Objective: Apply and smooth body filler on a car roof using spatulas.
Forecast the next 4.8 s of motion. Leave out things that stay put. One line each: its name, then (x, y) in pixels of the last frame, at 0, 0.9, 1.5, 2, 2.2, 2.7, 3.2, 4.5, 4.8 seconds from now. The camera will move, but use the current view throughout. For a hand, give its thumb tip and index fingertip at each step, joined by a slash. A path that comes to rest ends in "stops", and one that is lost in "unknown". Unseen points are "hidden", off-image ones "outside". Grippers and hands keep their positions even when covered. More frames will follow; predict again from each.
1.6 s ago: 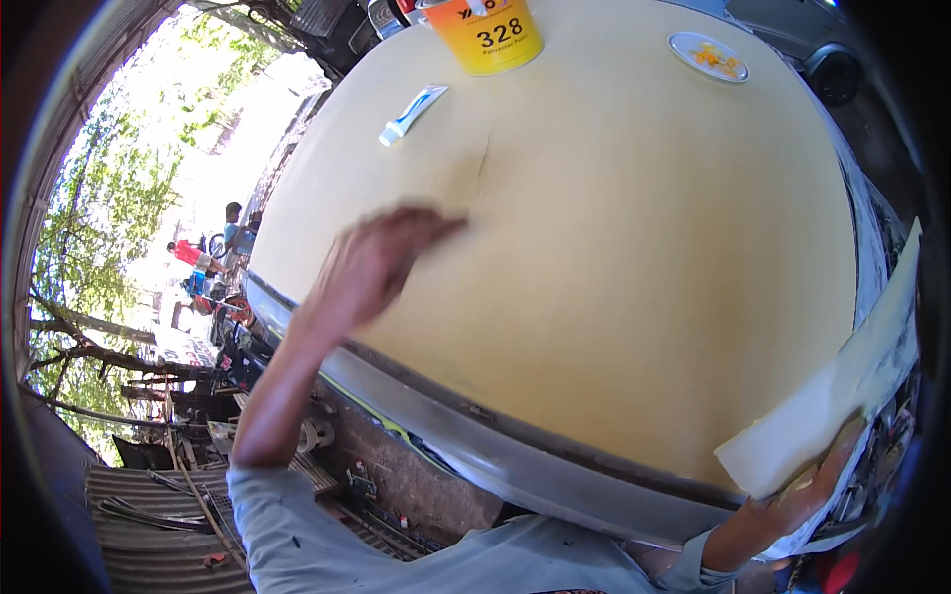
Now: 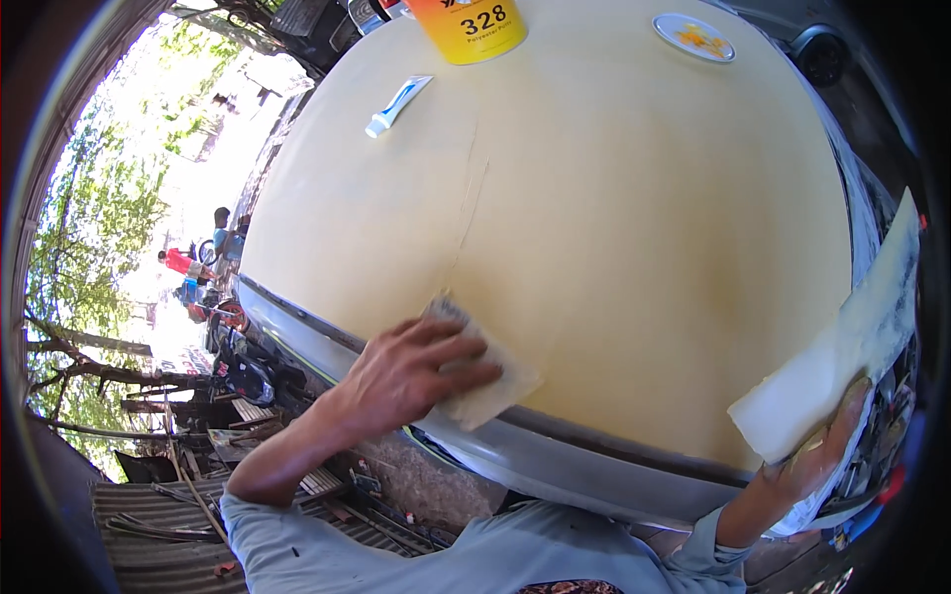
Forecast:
small filler spatula: (478, 364) (512, 376) (545, 388) (569, 200) (687, 172) (747, 210) (695, 207) outside outside
long wide metal spatula: (840, 349) (626, 294) (672, 306) (643, 309) (724, 294) (772, 321) (737, 307) (552, 585) (467, 581)
yellow-orange 328 putty can: (470, 21) (470, 21) (470, 21) (470, 21) (470, 21) (478, 11) outside stops
white and blue hardener tube: (398, 105) (398, 105) (398, 105) (398, 105) (402, 94) (383, 84) stops
left hand: (441, 377)/(496, 367) (471, 417)/(544, 392) (499, 415)/(553, 406) (512, 212)/(549, 165) (415, 125)/(393, 93) (480, 56)/(427, 24) (483, 9)/(477, 27) outside/(496, 592) outside
right hand: (780, 423)/(860, 379) (636, 364)/(618, 339) (703, 335)/(661, 303) (692, 338)/(647, 298) (761, 357)/(723, 300) (795, 370)/(772, 329) (757, 365)/(736, 326) outside/(556, 574) outside/(490, 582)

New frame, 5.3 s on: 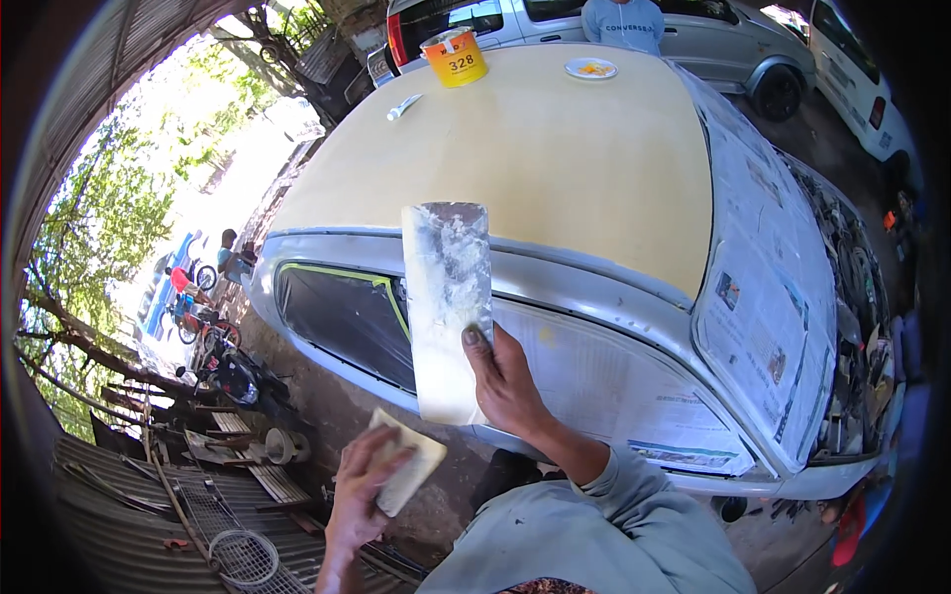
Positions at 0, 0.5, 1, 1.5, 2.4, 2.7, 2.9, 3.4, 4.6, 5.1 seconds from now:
small filler spatula: (406, 460) (421, 340) (430, 120) (454, 103) (417, 214) (390, 206) (425, 113) (458, 91) (383, 214) (425, 220)
long wide metal spatula: (450, 312) (473, 256) (664, 207) (699, 235) (694, 256) (704, 266) (711, 280) (699, 266) (579, 214) (521, 185)
left hand: (415, 499)/(425, 455) (410, 382)/(436, 334) (425, 124)/(437, 116) (441, 105)/(447, 101) (385, 225)/(420, 205) (368, 215)/(403, 194) (424, 115)/(431, 107) (450, 101)/(446, 95) (372, 228)/(394, 204) (407, 245)/(433, 225)
right hand: (464, 336)/(453, 335) (470, 301)/(468, 290) (672, 229)/(671, 216) (668, 262)/(700, 252) (706, 238)/(704, 240) (703, 251)/(719, 263) (718, 270)/(731, 274) (672, 287)/(700, 264) (549, 257)/(589, 232) (505, 240)/(523, 224)

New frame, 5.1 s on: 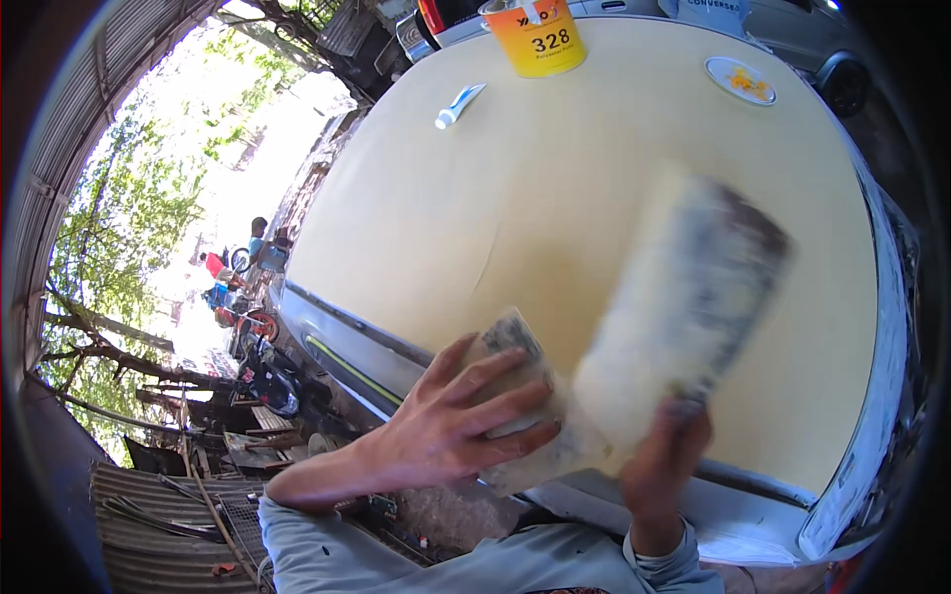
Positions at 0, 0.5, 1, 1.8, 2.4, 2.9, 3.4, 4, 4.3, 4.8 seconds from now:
small filler spatula: (532, 404) (521, 103) (474, 258) (521, 94) (466, 285) (376, 445) (418, 508) (442, 446) (474, 266) (507, 109)
long wide metal spatula: (676, 312) (769, 396) (774, 398) (748, 396) (737, 365) (560, 388) (488, 461) (621, 419) (799, 337) (784, 411)
left hand: (503, 443)/(550, 427) (490, 110)/(507, 101) (434, 269)/(481, 239) (500, 98)/(515, 88) (419, 289)/(478, 268) (373, 480)/(360, 433) (412, 520)/(428, 509) (429, 476)/(450, 454) (443, 289)/(490, 247) (482, 117)/(500, 106)
right hand: (647, 420)/(670, 381) (709, 471)/(744, 447) (746, 468)/(774, 453) (736, 466)/(752, 447) (714, 444)/(736, 413) (557, 445)/(567, 408) (515, 513)/(508, 493) (625, 471)/(613, 425) (761, 417)/(778, 384) (746, 458)/(776, 445)

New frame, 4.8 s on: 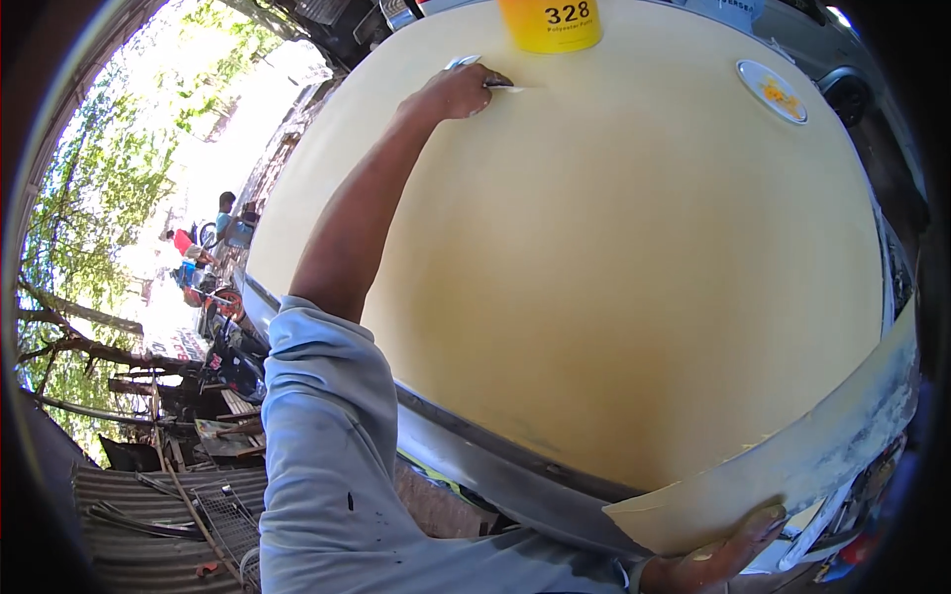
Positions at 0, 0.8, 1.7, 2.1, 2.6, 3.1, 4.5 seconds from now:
small filler spatula: (508, 88) (378, 313) (502, 101) (406, 286) (364, 498) (471, 480) (359, 331)
long wide metal spatula: (788, 460) hidden hidden hidden (583, 391) (605, 375) (707, 406)
left hand: (478, 94)/(499, 82) (354, 320)/(396, 282) (470, 103)/(481, 94) (369, 296)/(424, 277) (372, 516)/(366, 458) (437, 504)/(495, 490) (324, 337)/(366, 301)

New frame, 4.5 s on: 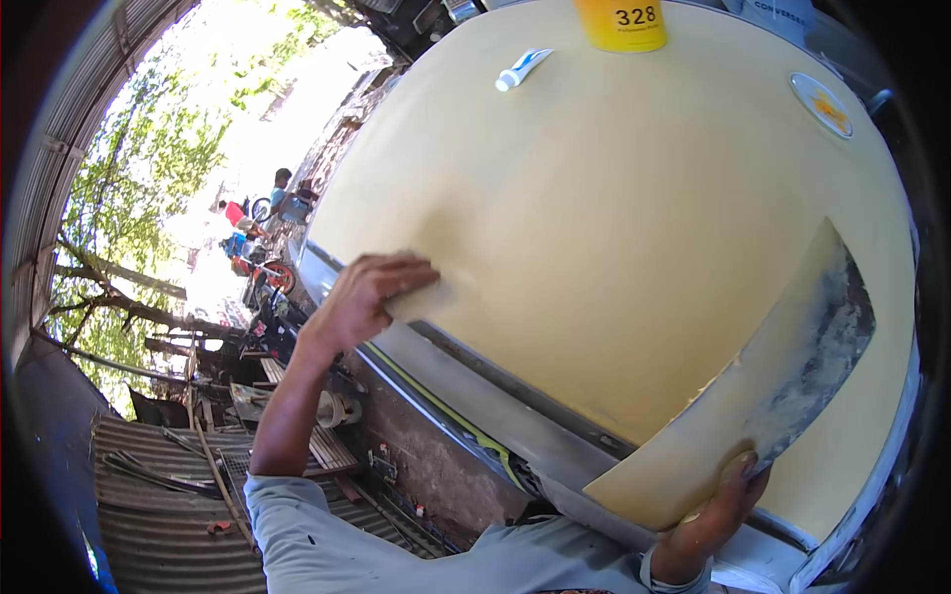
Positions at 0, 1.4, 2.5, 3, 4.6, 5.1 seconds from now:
small filler spatula: (428, 294) (512, 211) (514, 207) (584, 72) (504, 593) outside
long wide metal spatula: (750, 394) (759, 410) (777, 374) (765, 393) (738, 556) outside
left hand: (391, 297)/(439, 266) (462, 209)/(522, 197) (454, 228)/(507, 178) (556, 72)/(584, 63) outside/(504, 578) outside
right hand: (742, 460)/(751, 426) (732, 479)/(746, 458) (755, 444)/(772, 394) (745, 461)/(765, 426) (630, 575)/outside outside

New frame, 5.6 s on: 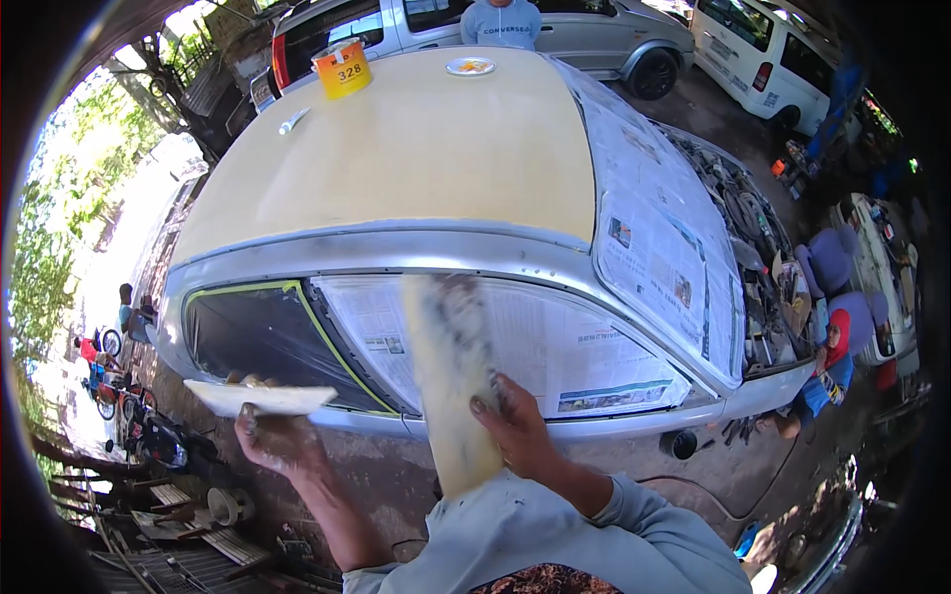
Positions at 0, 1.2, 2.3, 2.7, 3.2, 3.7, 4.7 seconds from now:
small filler spatula: (262, 398) (311, 417) (317, 448) (364, 469) (335, 512) (284, 541) (237, 398)
long wide metal spatula: (452, 379) (355, 340) (330, 394) (315, 344) (302, 376) (303, 475) (236, 352)
left hand: (235, 411)/(232, 372) (308, 419)/(295, 406) (337, 463)/(311, 425) (390, 489)/(368, 455) (361, 526)/(328, 502) (313, 556)/(286, 545) (255, 418)/(237, 387)
right hand: (461, 416)/(459, 395) (370, 356)/(362, 333) (353, 398)/(342, 369) (335, 362)/(338, 328) (318, 374)/(307, 366) (309, 469)/(303, 468) (247, 370)/(245, 357)

